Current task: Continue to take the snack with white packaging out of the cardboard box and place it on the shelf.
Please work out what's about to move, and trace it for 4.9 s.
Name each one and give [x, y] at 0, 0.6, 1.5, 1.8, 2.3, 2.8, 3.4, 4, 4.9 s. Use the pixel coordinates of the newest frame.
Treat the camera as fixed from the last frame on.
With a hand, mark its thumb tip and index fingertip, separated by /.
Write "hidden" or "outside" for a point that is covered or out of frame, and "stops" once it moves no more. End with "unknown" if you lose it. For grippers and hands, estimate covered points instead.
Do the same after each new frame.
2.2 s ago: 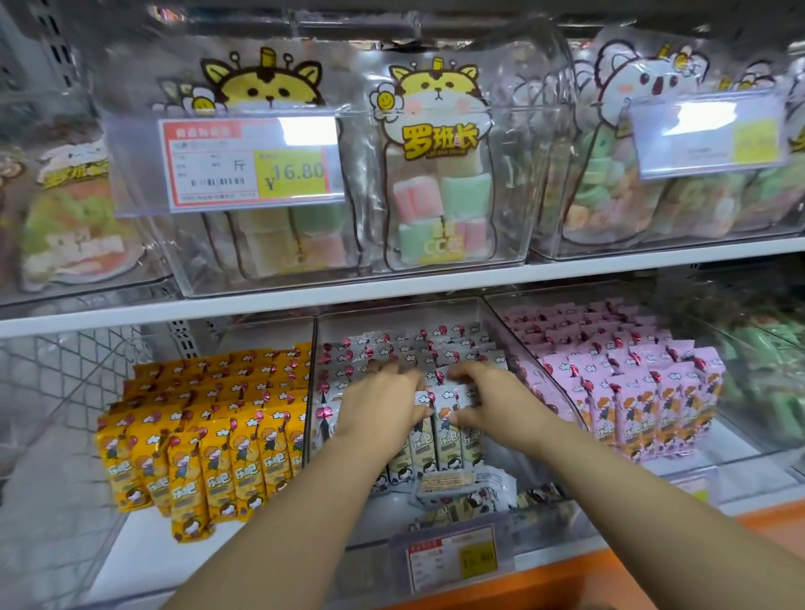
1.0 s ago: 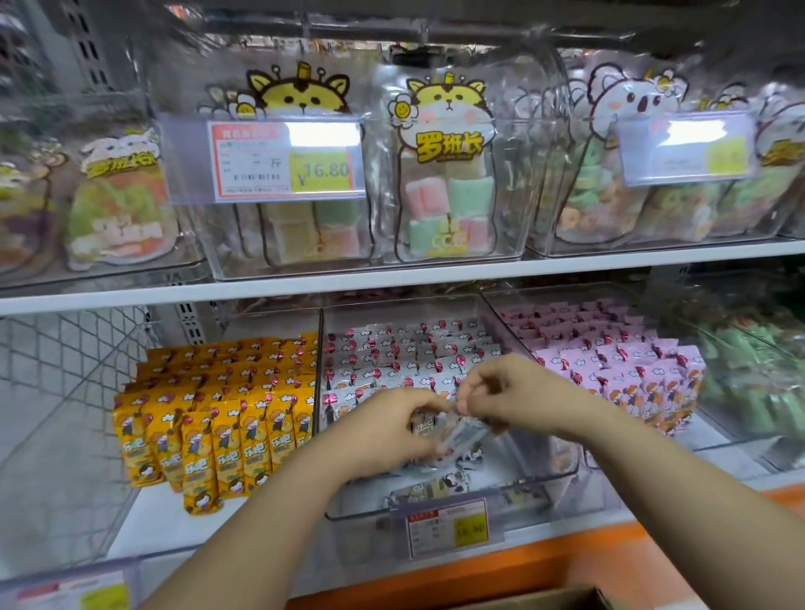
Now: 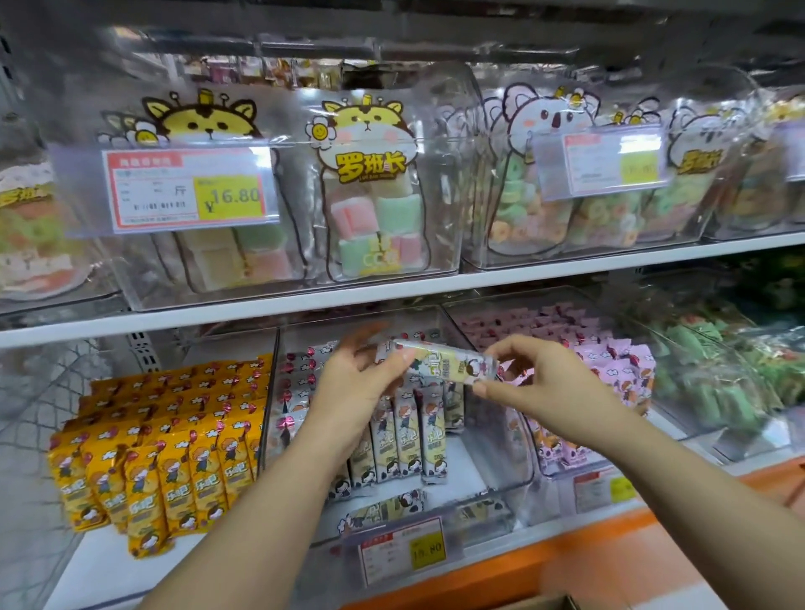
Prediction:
white snack packet: [436, 361] [456, 412] [456, 410] [456, 410] [456, 410] [456, 410] hidden hidden hidden
white snack packet: [382, 511] [382, 511] [442, 497] [462, 492] [403, 485] [398, 448] [392, 404] [443, 422] [454, 427]
white snack packet: hidden hidden hidden hidden hidden [425, 477] [461, 432] [481, 394] [493, 444]
left hand: [422, 350]/[399, 324] [469, 402]/[460, 363] [439, 512]/[447, 498] [439, 504]/[455, 484] [416, 515]/[419, 490] [345, 541]/[394, 496] [359, 380]/[376, 362] [448, 420]/[439, 363] [456, 420]/[454, 379]
right hand: [469, 382]/[481, 361] [487, 405]/[479, 378] [496, 441]/[483, 415] [488, 434]/[473, 408] [390, 510]/[374, 459] [397, 501]/[390, 459] [460, 411]/[460, 373] [469, 388]/[464, 362] [479, 430]/[467, 388]

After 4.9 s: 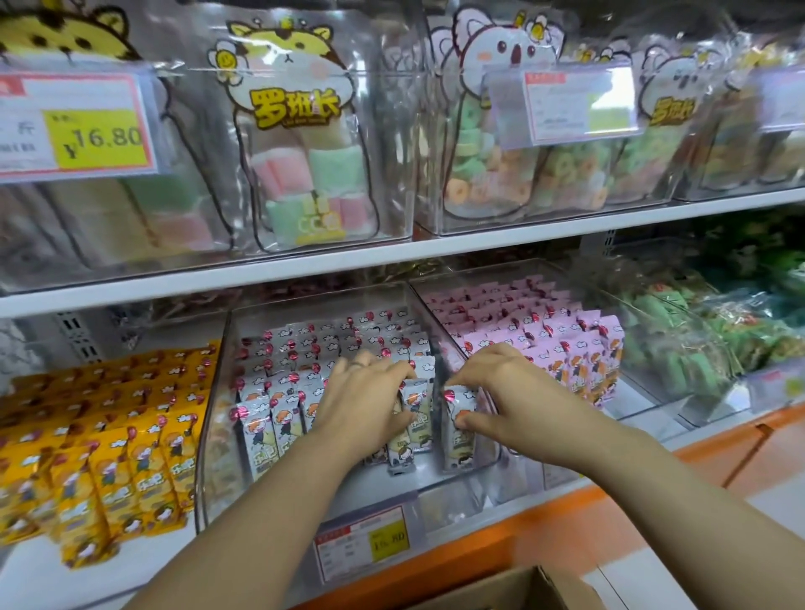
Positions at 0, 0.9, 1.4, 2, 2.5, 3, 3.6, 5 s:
white snack packet: [418, 409] [413, 417] [417, 415] [393, 424] [391, 413] hidden hidden [407, 407]
white snack packet: [458, 425] [432, 372] [430, 375] [418, 412] [417, 415] [422, 428] [436, 413] [437, 407]
left hand: [422, 401]/[420, 358] [416, 415]/[418, 343] [413, 410]/[390, 350] [402, 446]/[372, 364] [392, 430]/[369, 360] [432, 410]/[427, 390] [444, 388]/[438, 343] outside
right hand: [443, 411]/[431, 367] [428, 350]/[422, 325] [417, 361]/[401, 337] [436, 429]/[428, 395] [457, 440]/[443, 411] [424, 391]/[425, 384] [458, 375]/[446, 350] outside

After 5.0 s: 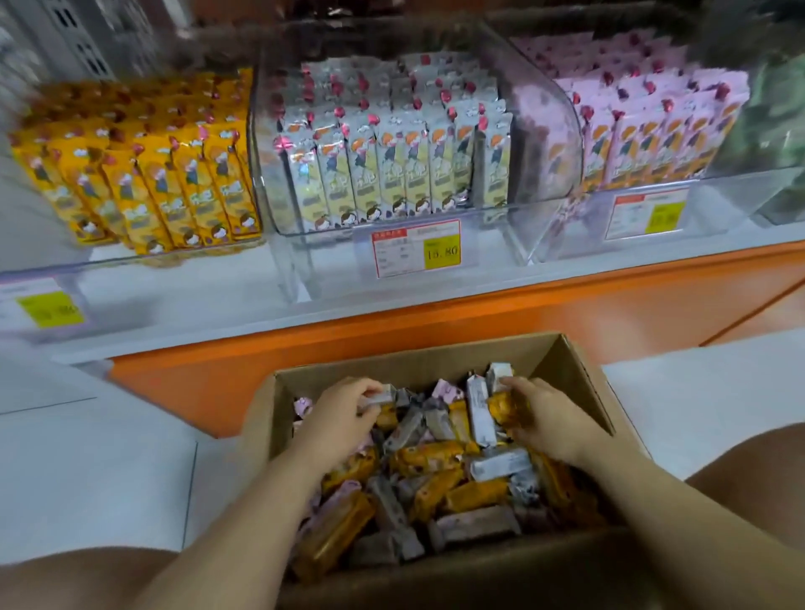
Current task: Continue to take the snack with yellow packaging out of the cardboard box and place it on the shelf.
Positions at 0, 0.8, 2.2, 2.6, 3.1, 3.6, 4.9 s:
bunch of yellow snack packets: [438, 463] [464, 458] [478, 442] [468, 444] [452, 428] [454, 432] [438, 417]
left hand: [379, 401]/[389, 382] [423, 461]/[418, 446] [459, 464]/[456, 430] [452, 451]/[445, 419] [440, 447]/[434, 396] [450, 449]/[439, 398] [429, 422]/[430, 352]
right hand: [508, 428]/[500, 372] [490, 429]/[494, 375] [492, 452]/[485, 395] [479, 478]/[466, 405] [459, 449]/[464, 378] [462, 454]/[462, 392] [438, 409]/[423, 384]

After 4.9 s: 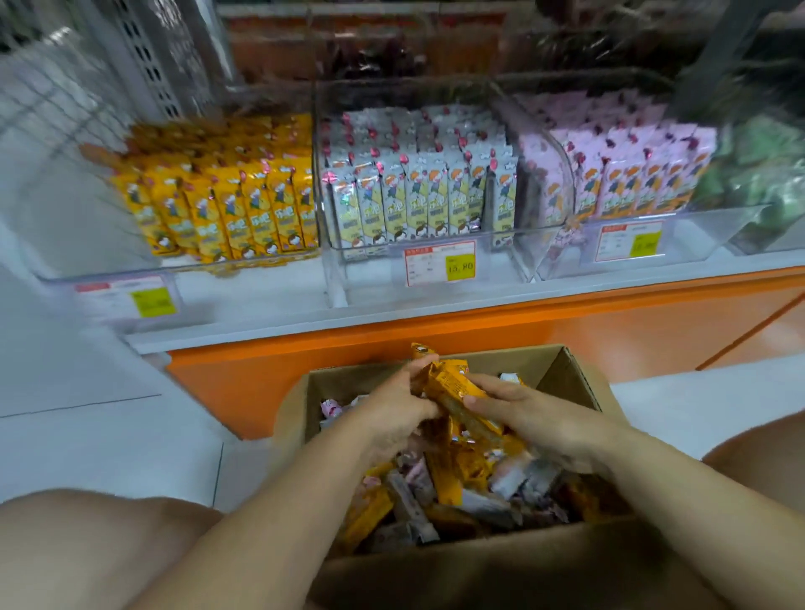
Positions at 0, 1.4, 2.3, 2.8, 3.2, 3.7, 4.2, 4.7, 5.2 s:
bunch of yellow snack packets: [455, 402] [251, 205] [239, 236] [259, 245] stops
yellow snack packet: hidden hidden hidden [132, 228] [121, 195] [111, 162] [69, 138] [84, 154] [96, 172]
yellow snack packet: hidden hidden hidden [134, 120] [143, 177] [130, 148] [86, 145] [169, 219] [74, 185]
left hand: [445, 412]/[446, 354] [250, 205]/[233, 142] [206, 218]/[218, 197] [107, 222]/[103, 146] [87, 184]/[86, 111] [93, 151]/[49, 88] [31, 129]/outside [53, 153]/[22, 95] [67, 159]/[39, 103]
right hand: [455, 397]/[441, 378] [225, 197]/[206, 137] [216, 196]/[143, 157] [148, 148]/[146, 102] [119, 207]/[133, 188] [99, 169]/[105, 137] [93, 154]/[88, 128] [144, 205]/[139, 176] [77, 173]/[31, 110]

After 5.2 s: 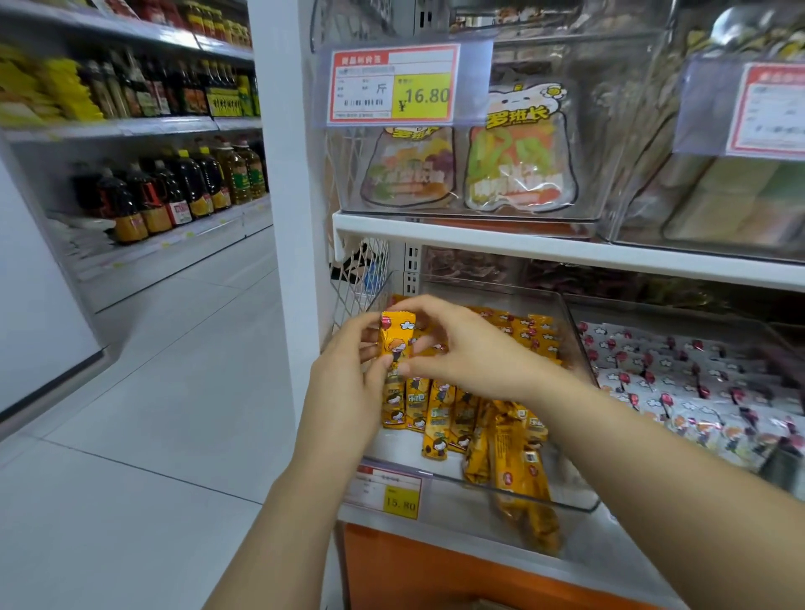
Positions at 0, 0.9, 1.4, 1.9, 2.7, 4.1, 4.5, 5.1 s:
yellow snack packet: [396, 358] [373, 384] [371, 382] [380, 376] [380, 376] hidden hidden hidden
yellow snack packet: hidden hidden hidden hidden hidden [415, 375] [415, 370] [387, 389]
yellow snack packet: hidden hidden hidden hidden hidden [502, 324] [453, 367] [414, 394]
left hand: [386, 349]/[388, 306] [359, 363]/[378, 348] [376, 361]/[390, 347] [437, 440]/[444, 435] [487, 433]/[495, 399] [422, 351]/[410, 323] [419, 350]/[409, 323] [369, 395]/[378, 374]
right hand: [393, 366]/[382, 311] [374, 366]/[375, 351] [419, 359]/[407, 330] [481, 434]/[477, 398] [506, 440]/[478, 407] [514, 284]/[542, 298] [443, 388]/[446, 325] [390, 370]/[398, 344]

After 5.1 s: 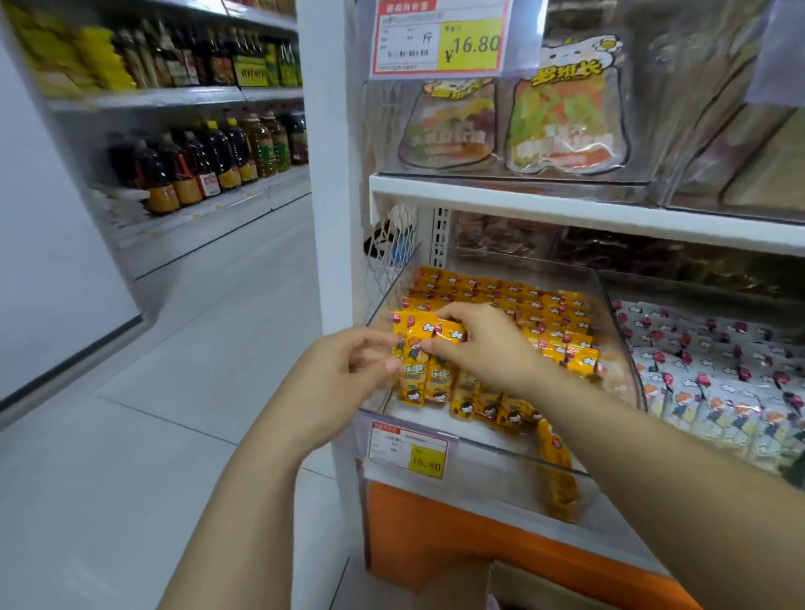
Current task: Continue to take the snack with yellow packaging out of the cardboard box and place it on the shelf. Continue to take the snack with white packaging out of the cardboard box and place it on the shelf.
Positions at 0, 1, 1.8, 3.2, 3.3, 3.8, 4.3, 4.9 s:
yellow snack packet: [413, 358] [395, 347] [395, 347] [395, 347] [395, 347] [395, 347] [395, 347] hidden
yellow snack packet: [441, 362] hidden hidden hidden hidden [421, 367] [421, 367] hidden
yellow snack packet: [555, 453] [560, 466] [507, 408] [444, 377] [445, 377] [444, 373] [444, 373] hidden
left hand: [397, 360]/[407, 340] [440, 371]/[450, 348] [485, 384]/[491, 359] [430, 355]/[446, 327] [435, 356]/[447, 326] [590, 507]/[640, 513] outside outside
right hand: [417, 338]/[425, 314] [555, 430]/[532, 443] [517, 411]/[512, 382] [440, 369]/[440, 314] [446, 372]/[447, 312] [656, 583]/[638, 555] outside outside

